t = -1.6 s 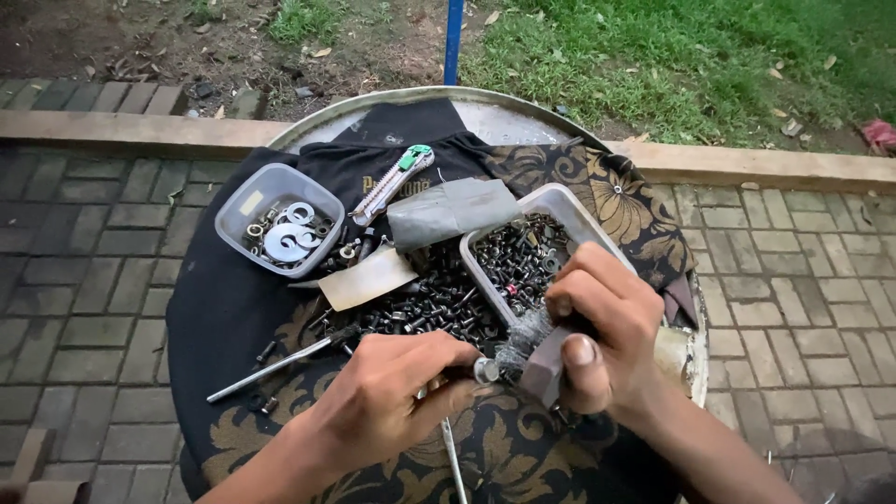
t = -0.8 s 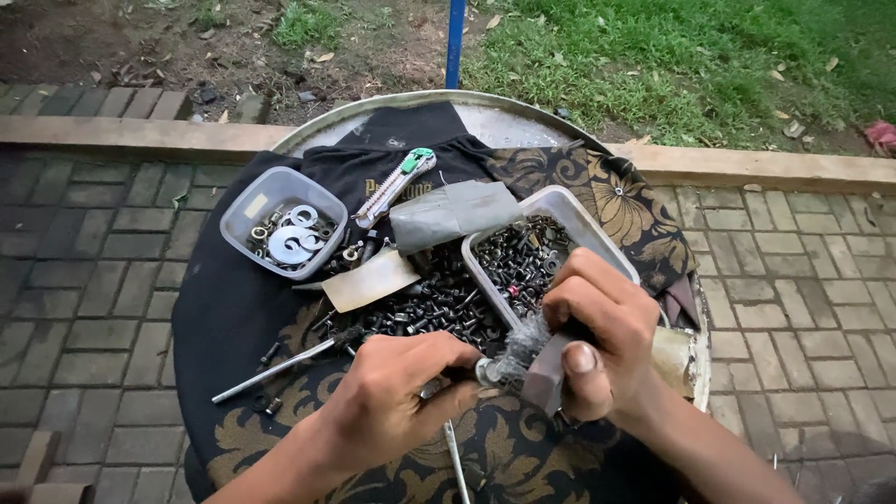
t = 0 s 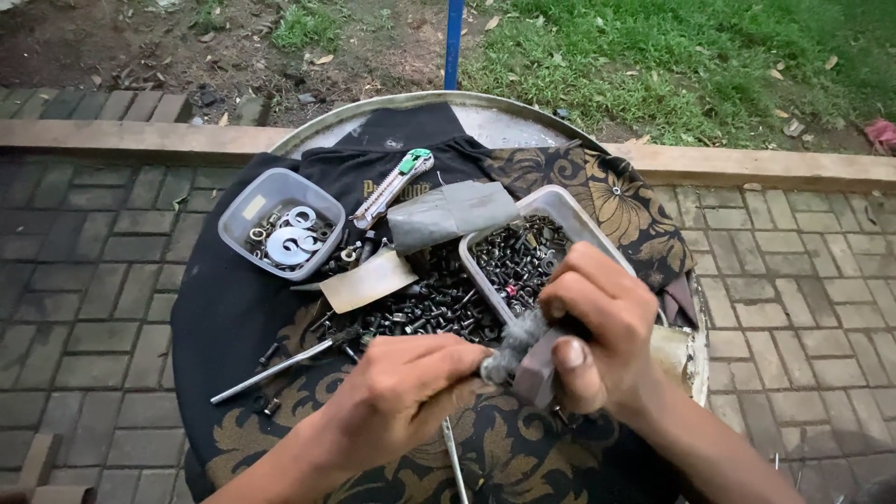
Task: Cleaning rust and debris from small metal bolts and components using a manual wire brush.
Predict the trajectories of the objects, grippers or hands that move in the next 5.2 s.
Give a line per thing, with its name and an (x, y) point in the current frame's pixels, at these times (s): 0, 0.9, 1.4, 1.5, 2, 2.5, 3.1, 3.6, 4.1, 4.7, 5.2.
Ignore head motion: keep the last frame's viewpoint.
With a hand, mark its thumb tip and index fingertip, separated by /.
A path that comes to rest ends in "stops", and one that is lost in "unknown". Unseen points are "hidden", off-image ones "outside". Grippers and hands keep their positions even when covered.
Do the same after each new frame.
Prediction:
wire brush: (538, 358) (541, 358) (529, 360) (526, 350) (524, 356) (519, 356) (521, 355) (519, 361) (525, 362) (528, 368) (527, 357)
silver hex-head bolt: (491, 368) (484, 367) (480, 360) (477, 357) (473, 357) (474, 357) (478, 362) (475, 365) (480, 370) (483, 378) (483, 384)
left hand: (488, 380)/(491, 368) (474, 385)/(480, 360) (472, 369)/(470, 349) (469, 367)/(466, 346) (467, 365)/(466, 348) (469, 368)/(464, 345) (474, 371)/(465, 360) (473, 375)/(463, 361) (476, 380)/(472, 356) (475, 381)/(473, 364) (479, 389)/(479, 369)
right hand: (568, 350)/(553, 326) (569, 352)/(555, 329) (543, 329)/(542, 328) (536, 310)/(540, 316) (534, 332)/(550, 334) (525, 323)/(547, 322) (531, 323)/(550, 319) (535, 349)/(548, 335) (540, 354)/(548, 340) (548, 353)/(540, 325) (545, 347)/(550, 323)

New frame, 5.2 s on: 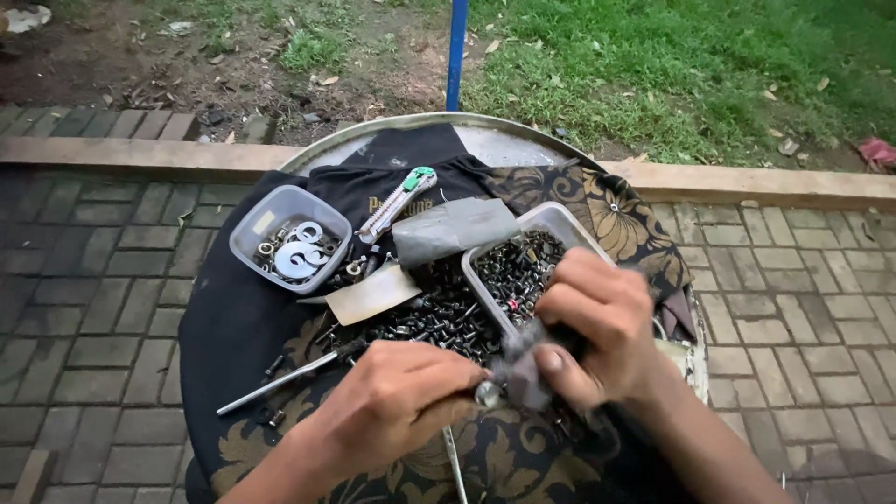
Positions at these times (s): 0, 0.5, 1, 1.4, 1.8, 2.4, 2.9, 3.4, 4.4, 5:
wire brush: (529, 367) (533, 381) (544, 327) (548, 324) (542, 332) (539, 334) (531, 371) (535, 365) (539, 372) (532, 377)
silver hex-head bolt: (486, 393) (487, 382) (481, 375) (479, 377) (478, 378) (476, 380) (473, 385) (469, 372) (478, 389) (479, 388)
left hand: (482, 399)/(482, 379) (480, 394)/(488, 374) (460, 379)/(491, 340) (473, 428)/(468, 431) (472, 425)/(469, 426) (477, 388)/(461, 389) (465, 398)/(462, 360) (461, 382)/(456, 359) (466, 401)/(453, 395) (466, 395)/(424, 403)
right hand: (546, 356)/(551, 334) (542, 378)/(557, 345) (559, 305)/(574, 297) (572, 298)/(577, 293) (562, 308)/(568, 300) (560, 313)/(565, 308) (544, 355)/(549, 332) (518, 382)/(544, 351) (528, 378)/(547, 345) (534, 379)/(547, 352)

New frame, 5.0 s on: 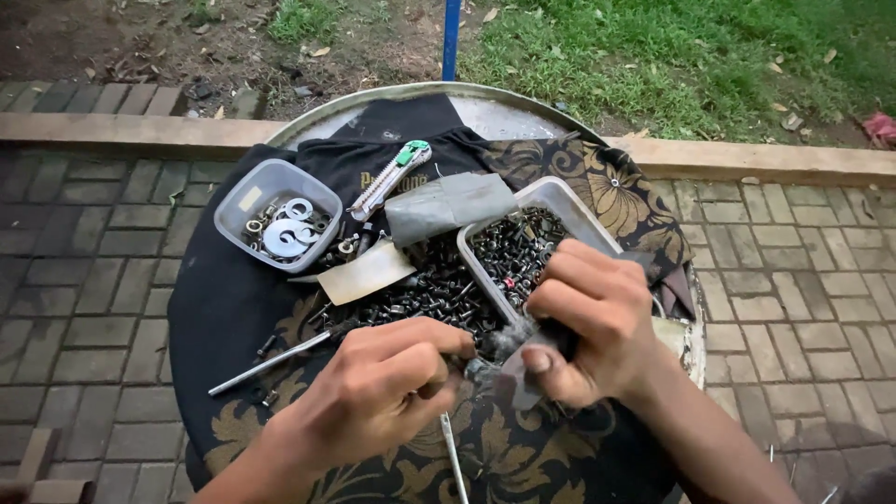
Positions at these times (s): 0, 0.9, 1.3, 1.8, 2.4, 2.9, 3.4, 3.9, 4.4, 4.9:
wire brush: (529, 358) (542, 356) (541, 348) (538, 345) (536, 352) (543, 351) (534, 355) (528, 351) (516, 358) (509, 364)
silver hex-head bolt: (475, 370) (468, 356) (469, 350) (472, 352) (475, 356) (475, 354) (470, 358) (467, 352) (458, 362) (464, 372)
left hand: (461, 376)/(418, 385) (453, 368)/(423, 370) (449, 369)/(435, 366) (448, 368)/(445, 367) (448, 370)/(451, 373) (446, 370)/(452, 379) (440, 365)/(447, 377) (452, 360)/(431, 369) (441, 352)/(434, 373) (465, 375)/(469, 358)
right hand: (531, 361)/(544, 332) (556, 346)/(557, 315) (524, 365)/(550, 328) (532, 358)/(555, 320) (530, 368)/(548, 323) (537, 365)/(554, 315) (525, 373)/(546, 328) (511, 358)/(542, 323) (495, 364)/(538, 337) (496, 370)/(525, 341)

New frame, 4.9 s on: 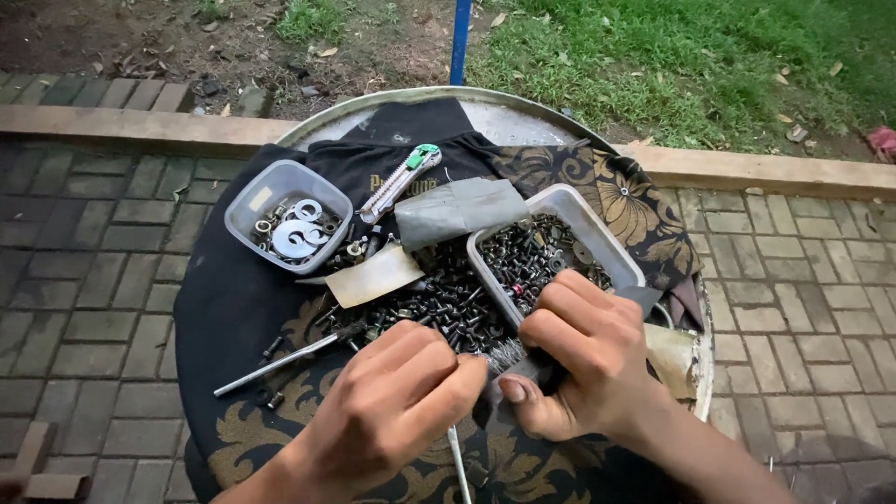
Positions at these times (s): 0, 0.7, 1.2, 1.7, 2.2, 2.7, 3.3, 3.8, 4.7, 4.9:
wire brush: (521, 372) (559, 370) (564, 362) (540, 363) (550, 386) (561, 364) (579, 360) (543, 421) (561, 364) (557, 374)
silver hex-head bolt: (475, 379) (485, 396) (486, 351) (495, 345) (490, 340) (490, 353) (489, 354) (497, 357) (493, 372) (503, 391)
left hand: (477, 382)/(480, 365) (489, 406)/(479, 388) (482, 374)/(504, 337) (496, 374)/(465, 355) (488, 370)/(475, 354) (480, 377)/(447, 382) (478, 374)/(429, 380) (485, 379)/(446, 379) (468, 377)/(425, 398) (480, 403)/(436, 414)
right hand: (509, 379)/(536, 349) (590, 354)/(567, 339) (597, 341)/(573, 325) (560, 373)/(551, 333) (574, 404)/(553, 347) (592, 368)/(569, 312) (633, 362)/(586, 325) (582, 443)/(544, 375) (603, 354)/(571, 318) (594, 371)/(564, 332)

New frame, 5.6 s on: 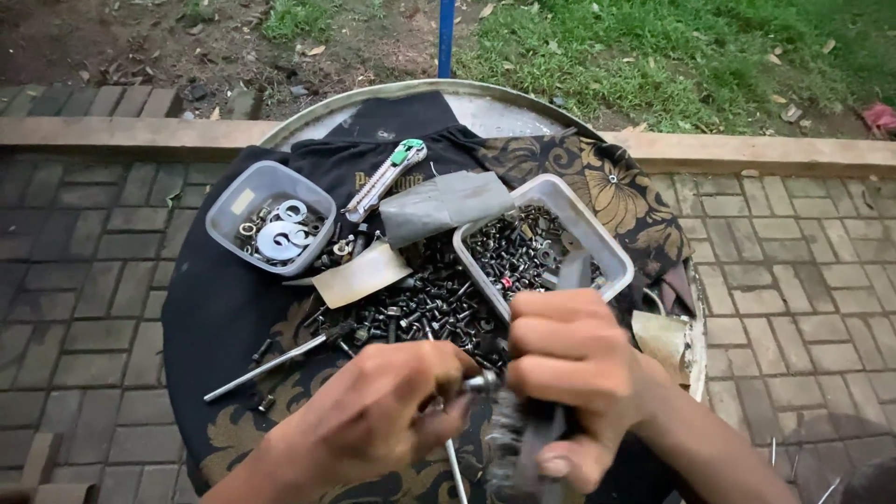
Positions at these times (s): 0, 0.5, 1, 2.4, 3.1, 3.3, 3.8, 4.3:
wire brush: (533, 420) (544, 382) (541, 354) (543, 376) (537, 400) (558, 397) (551, 397) (559, 416)
silver hex-head bolt: (482, 382) (495, 417) (492, 418) (487, 412) (485, 419) (496, 431) stops
left hand: (467, 408)/(451, 386) (476, 430)/(446, 420) (483, 430)/(477, 405) (479, 415)/(475, 409) (481, 428)/(480, 412) (480, 436)/(486, 412) (490, 431)/(494, 415) (502, 450)/(495, 431)
right hand: (554, 468)/(532, 394) (536, 397)/(549, 356) (560, 346)/(553, 313) (536, 391)/(562, 347) (550, 420)/(542, 367) (577, 419)/(551, 356) (589, 416)/(543, 353) (602, 434)/(544, 385)

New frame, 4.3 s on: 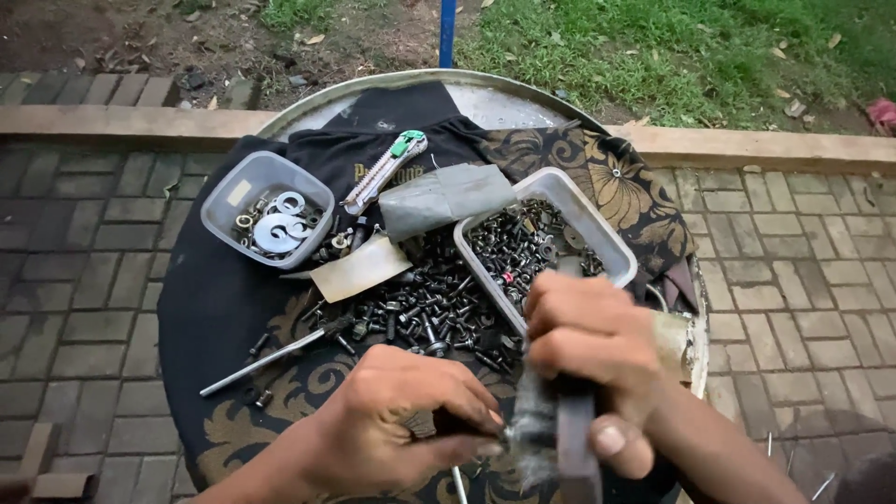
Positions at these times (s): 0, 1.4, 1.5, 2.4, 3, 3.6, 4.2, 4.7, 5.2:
wire brush: (563, 417) (559, 392) (554, 418) (572, 384) (551, 414) (542, 412) (544, 409) (532, 397) (540, 404)
silver hex-head bolt: (504, 435) (508, 434) (508, 441) (503, 441) (500, 428) (493, 432) (497, 431) (492, 418) (493, 420)
left hand: (504, 451)/(497, 431) (504, 443)/(482, 434) (508, 462)/(490, 442) (497, 449)/(489, 434) (485, 437)/(486, 429) (492, 441)/(474, 438) (494, 441)/(478, 430) (483, 427)/(479, 413) (479, 428)/(480, 408)
right hand: (609, 438)/(547, 385) (588, 375)/(553, 356) (576, 408)/(548, 378) (615, 383)/(562, 344) (582, 440)/(545, 382) (567, 445)/(544, 380) (570, 423)/(545, 363) (563, 402)/(537, 348) (572, 409)/(543, 368)

